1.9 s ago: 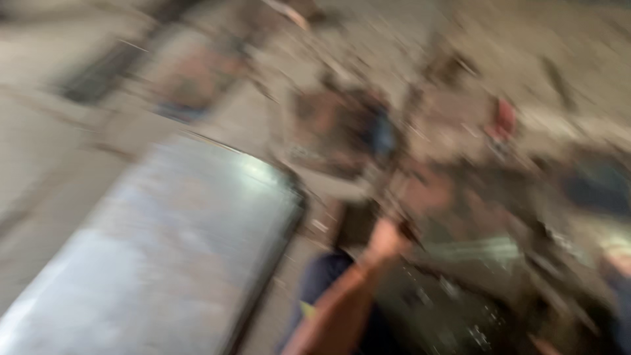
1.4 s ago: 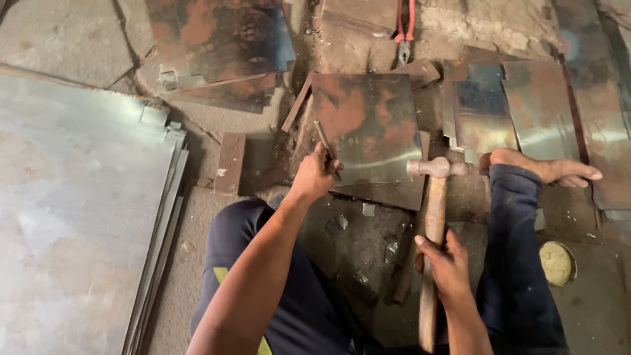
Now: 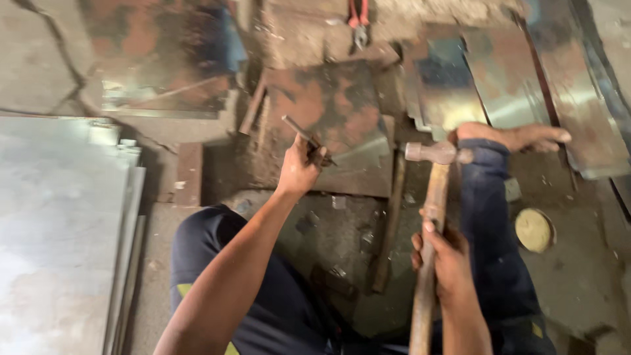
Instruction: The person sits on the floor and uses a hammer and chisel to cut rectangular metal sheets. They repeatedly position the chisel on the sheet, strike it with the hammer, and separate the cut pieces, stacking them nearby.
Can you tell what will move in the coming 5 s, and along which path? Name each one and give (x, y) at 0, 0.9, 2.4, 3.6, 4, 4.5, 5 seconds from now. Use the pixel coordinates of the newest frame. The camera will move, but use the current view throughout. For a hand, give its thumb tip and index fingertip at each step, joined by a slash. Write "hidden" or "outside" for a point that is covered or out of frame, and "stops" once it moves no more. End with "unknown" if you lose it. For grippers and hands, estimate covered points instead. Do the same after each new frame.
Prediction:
ball-peen hammer with wooden handle: (432, 227) (453, 216) (424, 226) (409, 246) (409, 246) (409, 246) (403, 248)
rusty rectangular metal sheet: (325, 120) (321, 119) (179, 36) (178, 56) stops
rusty metal sheet with scribed lines: (505, 79) (505, 79) (505, 79) (504, 79) (507, 77) (448, 71) (314, 138)
thin metal punch rod: (307, 139) (370, 134) hidden (366, 125) (367, 126) (260, 74) (233, 127)
left hand: (324, 149)/(318, 142) (371, 158)/(368, 148) (104, 38)/(107, 56) (354, 162)/(348, 169) (356, 161)/(350, 168) (272, 104)/(272, 102) (251, 143)/(240, 148)
right hand: (425, 226)/(420, 215) (439, 237)/(440, 230) (417, 226)/(416, 229) (490, 141)/(512, 123) (509, 137)/(512, 122) (495, 115)/(494, 110) (403, 246)/(419, 238)

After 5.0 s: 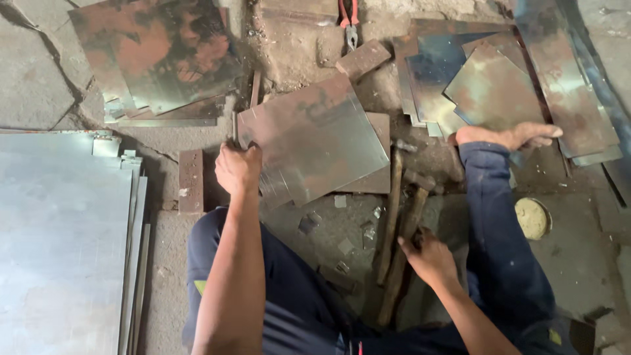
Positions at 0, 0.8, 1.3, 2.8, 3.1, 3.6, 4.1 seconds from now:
ball-peen hammer with wooden handle: (405, 242) (427, 211) (351, 205) (382, 217) (375, 214) (385, 222) (393, 226)
rusty metal sheet with scribed lines: (314, 140) (341, 121) (342, 113) (347, 118) stops
thin metal punch rod: (235, 133) (286, 116) (280, 112) (324, 207) (307, 233) stops
short thick steel chisel: (338, 279) (338, 279) (338, 279) (338, 279) (347, 284) (313, 142) (311, 146)
left hand: (252, 147)/(241, 153) (301, 142)/(285, 133) (300, 134)/(283, 124) (315, 210)/(311, 200) (335, 284)/(342, 269) (316, 156)/(322, 137) (319, 156)/(315, 149)
right hand: (405, 239)/(421, 231) (411, 219)/(432, 195) (343, 213)/(356, 187) (374, 207)/(370, 205) (364, 204)/(364, 206) (373, 214)/(371, 203) (385, 216)/(383, 215)

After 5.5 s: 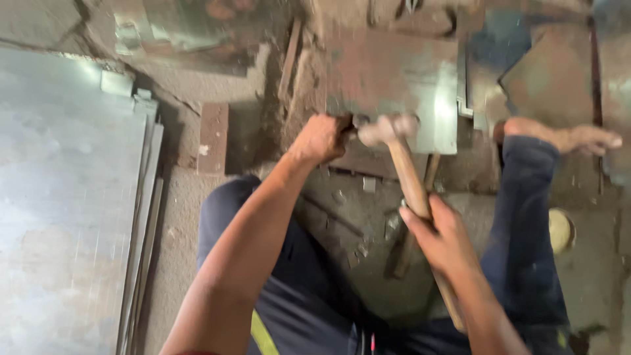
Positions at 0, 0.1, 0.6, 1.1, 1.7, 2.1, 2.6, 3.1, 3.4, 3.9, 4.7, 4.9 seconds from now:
ball-peen hammer with wooden handle: (419, 207) (432, 210) (423, 223) (551, 236) (438, 207) (399, 187) (384, 179) (385, 179) (383, 183) (429, 214) (404, 267) (440, 249)
rusty metal sheet with scribed lines: (392, 91) (392, 91) (392, 91) (392, 91) (392, 91) (393, 85) (393, 87) (392, 86) (395, 87) (397, 119) (385, 119) (342, 107)
short thick steel chisel: (353, 128) (349, 119) (347, 119) (347, 118) (327, 101) (322, 95) (323, 88) (323, 89) (322, 87) (351, 170) (342, 119) (332, 145)
left hand: (351, 135)/(350, 127) (350, 128)/(349, 119) (347, 129)/(340, 122) (348, 129)/(344, 119) (340, 111)/(333, 101) (337, 107)/(322, 99) (338, 100)/(324, 95) (337, 99)/(323, 92) (336, 99)/(320, 92) (350, 177)/(351, 160) (353, 142)/(353, 91) (346, 158)/(314, 127)
right hand: (405, 211)/(418, 205) (416, 218)/(422, 213) (414, 221)/(414, 219) (548, 195)/(542, 179) (421, 201)/(428, 208) (387, 191)/(402, 194) (368, 178)/(378, 171) (369, 178)/(376, 173) (373, 185)/(385, 182) (419, 201)/(421, 209) (393, 263)/(392, 270) (431, 237)/(423, 242)

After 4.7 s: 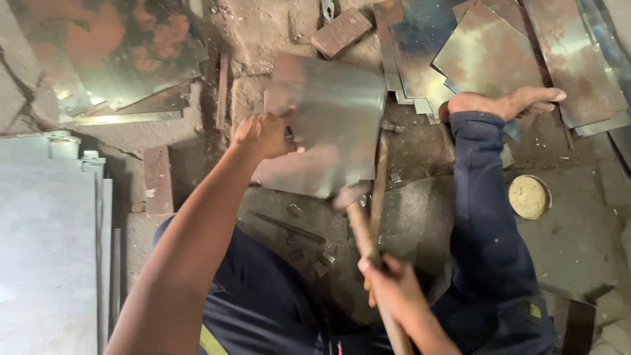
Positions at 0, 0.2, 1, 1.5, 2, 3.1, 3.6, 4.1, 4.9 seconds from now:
ball-peen hammer with wooden handle: (375, 266) (406, 240) (399, 217) (415, 219) (416, 216) (467, 213) (478, 213) (553, 238) (436, 212)
rusty metal sheet with scribed lines: (320, 126) (277, 124) (295, 102) stops
short thick steel chisel: (289, 135) (285, 161) (319, 130) (352, 128) (355, 133) (364, 138) (360, 134) (364, 132) (358, 133)
left hand: (304, 153)/(294, 107) (302, 171)/(265, 148) (327, 136)/(309, 118) (357, 139)/(355, 130) (353, 142)/(346, 138) (357, 147)/(354, 140) (352, 141)/(353, 139) (359, 142)/(351, 138) (352, 142)/(353, 137)
right hand: (362, 264)/(365, 271) (394, 230)/(391, 236) (386, 216)/(391, 205) (407, 218)/(403, 217) (410, 213)/(404, 214) (450, 216)/(462, 208) (457, 233)/(463, 225) (521, 199)/(542, 184) (424, 225)/(435, 220)

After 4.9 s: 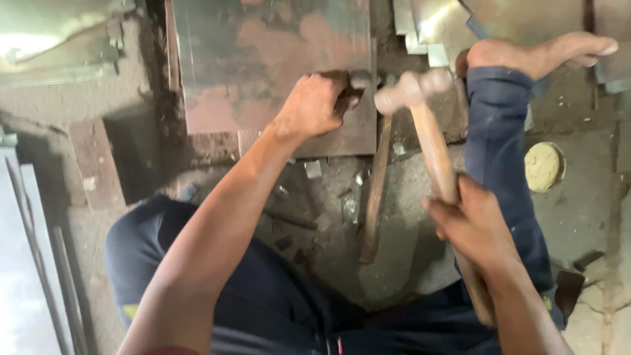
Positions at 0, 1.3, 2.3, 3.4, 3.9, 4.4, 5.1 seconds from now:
ball-peen hammer with wooden handle: (444, 187) (435, 175) (411, 166) (370, 89) hidden hidden (423, 143)
rusty metal sheet with scribed lines: (276, 57) (276, 57) (276, 57) (276, 57) (276, 57) (276, 57) (265, 28)
short thick steel chisel: (355, 87) (350, 90) (337, 112) hidden hidden hidden (317, 201)
left hand: (347, 99)/(348, 92) (347, 102)/(341, 92) (343, 127)/(336, 109) (353, 90)/(336, 91) (325, 90)/(313, 82) (338, 118)/(332, 99) (341, 86)/(327, 44)
right hand: (428, 202)/(441, 196) (429, 189)/(446, 184) (392, 169)/(397, 166) (358, 133)/(371, 106) unknown

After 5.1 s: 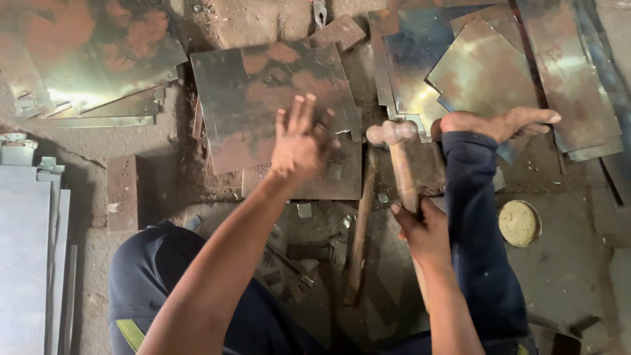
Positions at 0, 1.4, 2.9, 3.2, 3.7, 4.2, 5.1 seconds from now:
ball-peen hammer with wooden handle: (409, 202) (378, 187) (388, 194) (384, 186) (409, 208) (393, 205) (393, 205)
rusty metal sheet with scribed lines: (274, 104) (272, 102) (274, 101) (275, 102) (276, 115) (278, 111) (273, 122)
left hand: (336, 151)/(326, 117) (337, 177)/(315, 123) (348, 215)/(345, 191) (327, 150)/(310, 113) (299, 160)/(270, 134) (245, 149)/(203, 140) (300, 149)/(307, 100)
right hand: (393, 206)/(401, 212) (370, 183)/(377, 178) (379, 185)/(384, 182) (376, 190)/(377, 183) (404, 191)/(403, 194) (385, 207)/(392, 207) (383, 214)/(386, 210)

